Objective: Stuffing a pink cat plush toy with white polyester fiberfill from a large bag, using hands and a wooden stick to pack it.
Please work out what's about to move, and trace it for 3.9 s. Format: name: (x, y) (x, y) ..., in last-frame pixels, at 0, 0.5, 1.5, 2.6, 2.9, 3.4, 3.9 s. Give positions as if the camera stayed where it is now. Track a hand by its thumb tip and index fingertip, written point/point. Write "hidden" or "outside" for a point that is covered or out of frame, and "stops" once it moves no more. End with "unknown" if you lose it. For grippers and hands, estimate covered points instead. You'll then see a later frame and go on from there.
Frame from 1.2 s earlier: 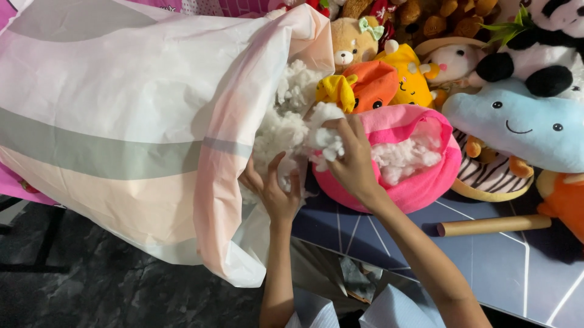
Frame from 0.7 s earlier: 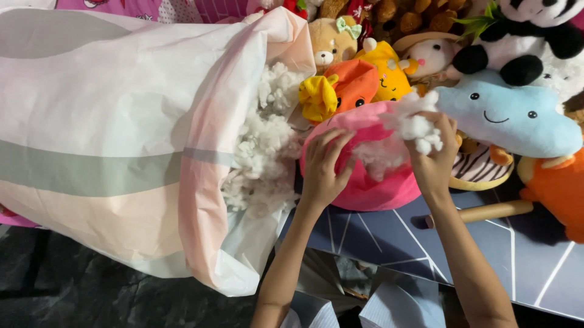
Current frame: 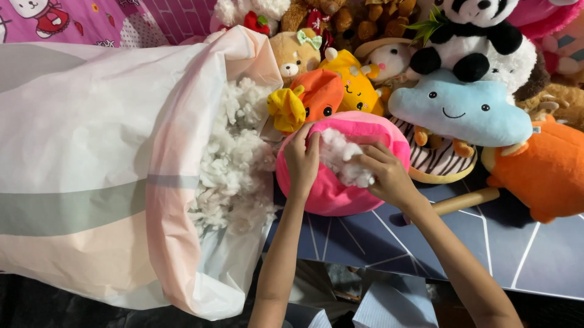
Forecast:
left hand: (316, 133)/(319, 121) (321, 132)/(320, 124) (321, 134)/(330, 128) (335, 173)/(326, 114) (336, 174)/(325, 114) (339, 180)/(329, 118) (344, 144)/(336, 122)
right hand: (368, 173)/(350, 161) (361, 167)/(335, 136) (361, 156)/(353, 137) (367, 144)/(370, 142) (356, 168)/(358, 145) (368, 141)/(371, 129) (359, 150)/(358, 135)

